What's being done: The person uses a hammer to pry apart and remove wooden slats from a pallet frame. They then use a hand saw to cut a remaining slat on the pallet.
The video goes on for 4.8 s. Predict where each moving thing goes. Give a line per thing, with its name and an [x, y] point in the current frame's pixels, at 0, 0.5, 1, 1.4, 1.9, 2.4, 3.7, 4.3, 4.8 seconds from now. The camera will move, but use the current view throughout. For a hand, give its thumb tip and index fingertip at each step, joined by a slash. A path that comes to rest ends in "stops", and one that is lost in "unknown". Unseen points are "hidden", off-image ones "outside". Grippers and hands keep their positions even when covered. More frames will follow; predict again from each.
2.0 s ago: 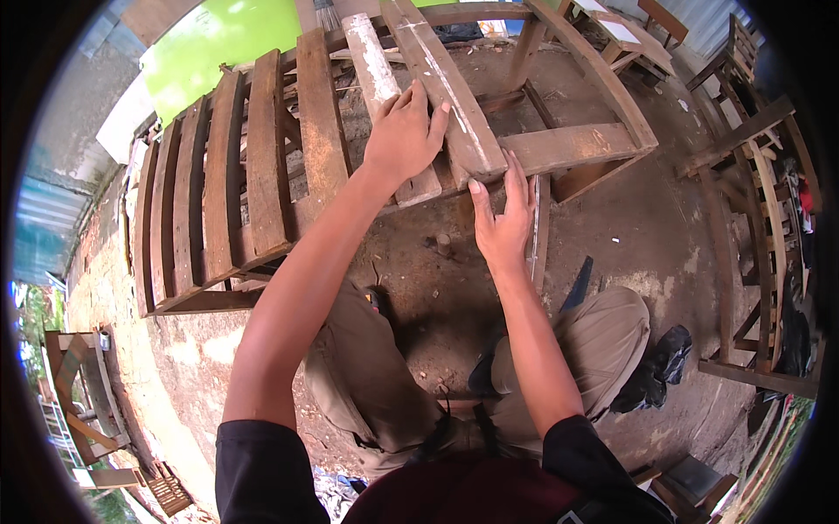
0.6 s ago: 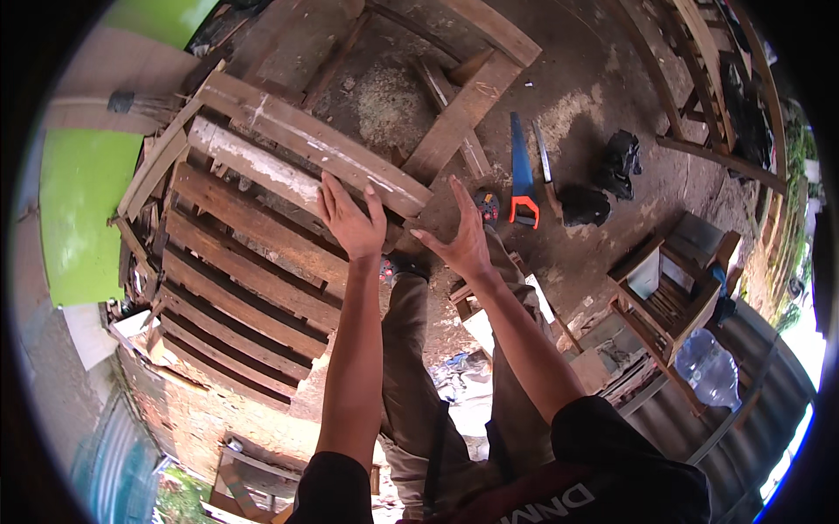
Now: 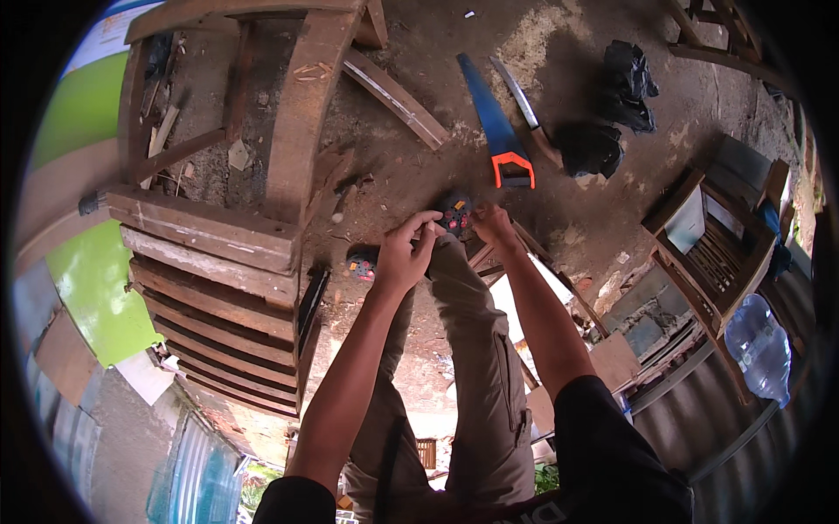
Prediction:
hand saw with orange handle: [497, 128] [501, 130] [463, 228] [385, 321] [206, 222] [191, 60] [147, 82] [161, 82] [172, 73]
brown wooden plank with thin white paint streak: [199, 225] [199, 225] [199, 225] [199, 225] [199, 225] [165, 192] [211, 209] stops
left hand: [432, 223]/[438, 216] [445, 211]/[446, 207] [269, 272]/[278, 255] [230, 301]/[231, 284] [250, 287]/[245, 279] [155, 192]/[155, 220] [150, 202]/[169, 216] [150, 200]/[163, 215] [147, 197]/[161, 211]
right hand: [470, 211]/[477, 209] [495, 180]/[509, 168] [501, 235]/[487, 239] [540, 382]/[515, 380] [376, 286]/[403, 234] unknown

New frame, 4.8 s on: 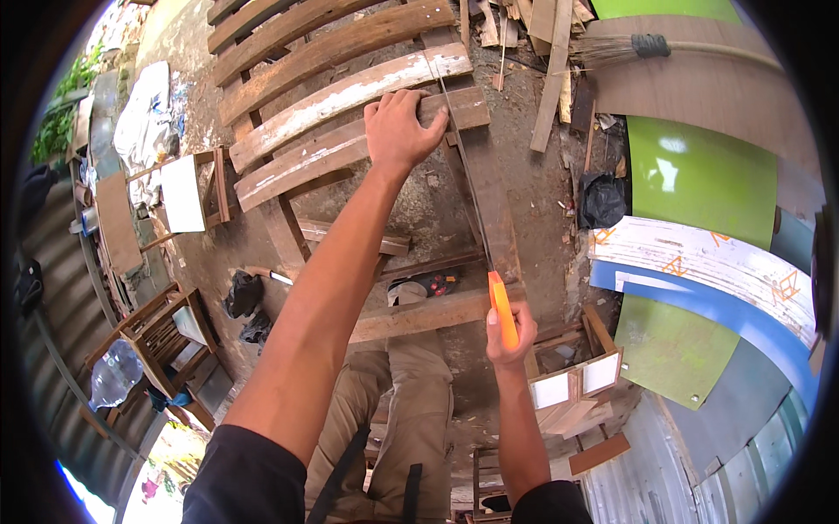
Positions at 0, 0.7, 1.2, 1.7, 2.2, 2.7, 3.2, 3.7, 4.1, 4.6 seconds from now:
hand saw with orange handle: [481, 229] [479, 227] [482, 233] [484, 241] [487, 236] [484, 210] [477, 188] [485, 225] [482, 218] [511, 181]
right hand: [489, 310]/[501, 314] [489, 314]/[500, 318] [495, 319]/[503, 324] [495, 327]/[503, 329] [501, 315]/[509, 324] [495, 301]/[504, 311] [488, 280]/[499, 291] [494, 306]/[501, 314] [491, 298]/[500, 306] [519, 278]/[519, 281]

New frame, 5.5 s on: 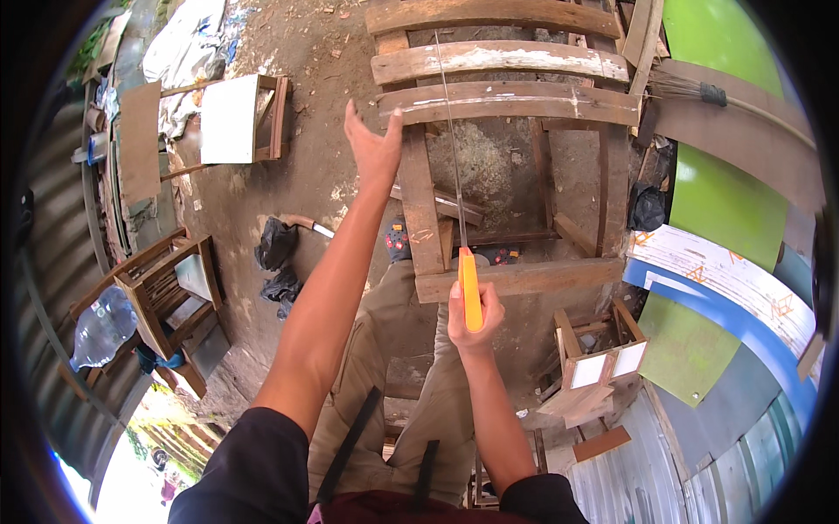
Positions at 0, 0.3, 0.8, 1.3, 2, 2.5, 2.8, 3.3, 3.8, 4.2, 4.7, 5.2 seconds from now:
hand saw with orange handle: [460, 203] [446, 201] [439, 203] [437, 194] [442, 210] [440, 195] [442, 174] [443, 209] [442, 234] [477, 117] [555, 292] [473, 381]
left hand: [396, 114]/[352, 101] [421, 103]/[381, 85] [419, 104]/[381, 84] [418, 103]/[382, 85] [418, 105]/[383, 84] [419, 105]/[388, 83] [419, 102]/[388, 84] [417, 107]/[392, 89] [415, 109]/[390, 91] [417, 105]/[385, 82] [345, 227]/[351, 216] [197, 221]/[218, 202]
right hand: [456, 285]/[467, 297] [440, 275]/[449, 287] [434, 279]/[444, 292] [434, 271]/[442, 283] [437, 287]/[445, 296] [436, 269]/[443, 278] [440, 256]/[445, 266] [438, 279]/[445, 288] [436, 301]/[441, 306] [471, 204]/[482, 217] [545, 384]/[549, 390] [463, 404]/[456, 393]

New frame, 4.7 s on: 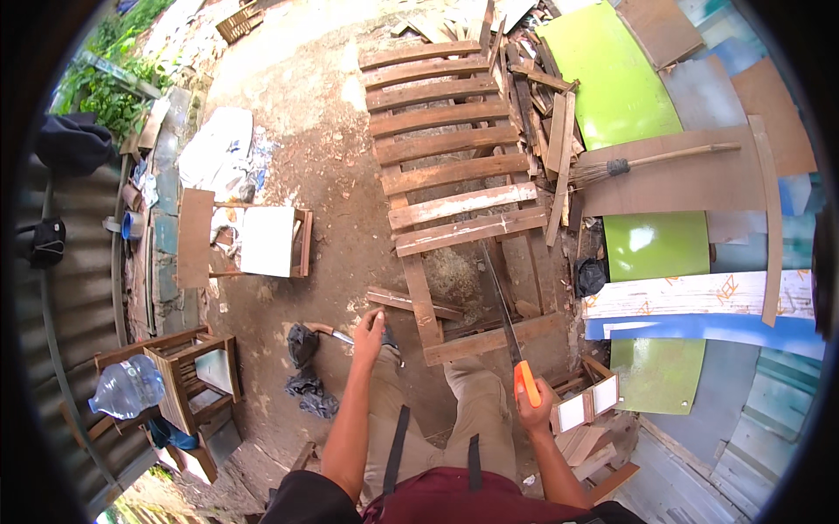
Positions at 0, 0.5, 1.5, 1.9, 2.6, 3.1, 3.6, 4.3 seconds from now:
hand saw with orange handle: [509, 330] [465, 334] [486, 218] [466, 270] [332, 286] [347, 299] [358, 319] [379, 267]
brown wooden plank with thin white paint streak: [472, 231] [472, 231] [472, 231] [472, 231] [472, 231] [472, 231] [445, 200] [433, 182]
left hand: [383, 313]/[383, 309] [314, 296]/[320, 289] [298, 145]/[311, 153] [359, 125]/[364, 134] [370, 160]/[388, 161] [418, 217]/[446, 251] [404, 221]/[436, 233] [417, 219]/[447, 206]
right hand: [518, 385]/[522, 390] [463, 343]/[461, 347] [458, 226]/[447, 242] [414, 284]/[402, 291] [293, 276]/[295, 285] [291, 286]/[286, 287] [301, 309]/[287, 308] [315, 262]/[310, 266]

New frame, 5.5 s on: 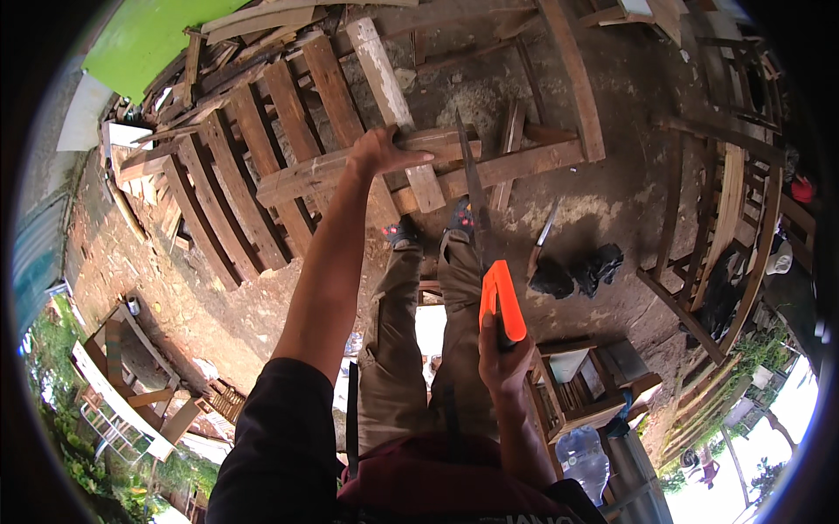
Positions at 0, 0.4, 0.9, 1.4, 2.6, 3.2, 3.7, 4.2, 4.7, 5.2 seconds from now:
hand saw with orange handle: [482, 236] [482, 236] [483, 237] [486, 237] [485, 231] [497, 233] [486, 199] [480, 184] [471, 178] [471, 188]
left hand: [429, 162]/[393, 134] [429, 162]/[394, 136] [429, 170]/[395, 133] [429, 183]/[397, 145] [295, 192]/[278, 204] [421, 196]/[393, 150] [432, 171]/[396, 134] [434, 163]/[389, 132] [433, 165]/[396, 135] [433, 167]/[397, 138]
right hand: [483, 317]/[487, 319] [483, 318]/[488, 322] [491, 315]/[488, 336] [493, 316]/[497, 320] [490, 312]/[487, 327] [493, 311]/[497, 318] [490, 271]/[497, 268] [498, 254]/[504, 254] [485, 248]/[492, 256] [477, 249]/[485, 247]

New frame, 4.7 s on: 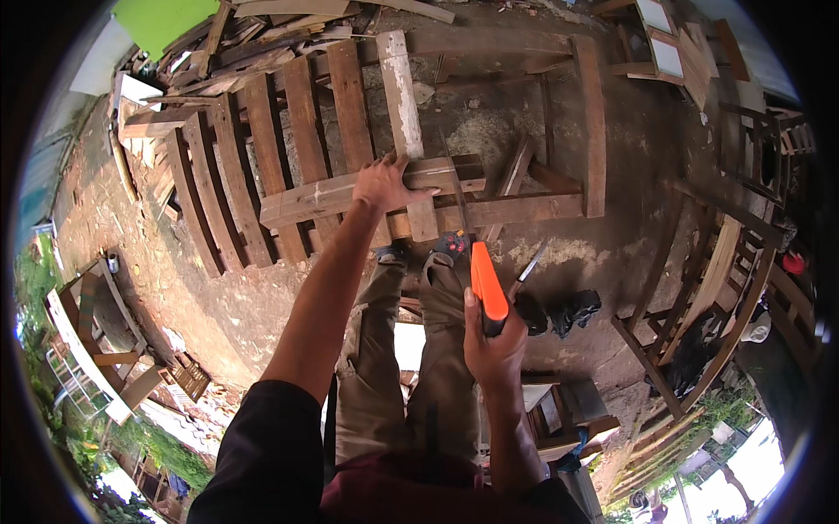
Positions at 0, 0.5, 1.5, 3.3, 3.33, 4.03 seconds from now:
hand saw with orange handle: [469, 229] [466, 236] [498, 249] [489, 227] [490, 229] [468, 272]
brown wooden plank with thin white paint streak: [371, 189] [373, 194] [370, 186] [394, 188] [391, 190] [380, 212]
left hand: [433, 197]/[402, 158] [433, 199]/[403, 162] [435, 189]/[397, 160] [430, 198]/[401, 165] [431, 200]/[401, 167] [437, 226]/[408, 187]
right hand: [469, 302]/[475, 308] [462, 297]/[470, 295] [495, 322]/[494, 342] [468, 308]/[479, 281] [470, 311]/[480, 281] [458, 312]/[470, 295]

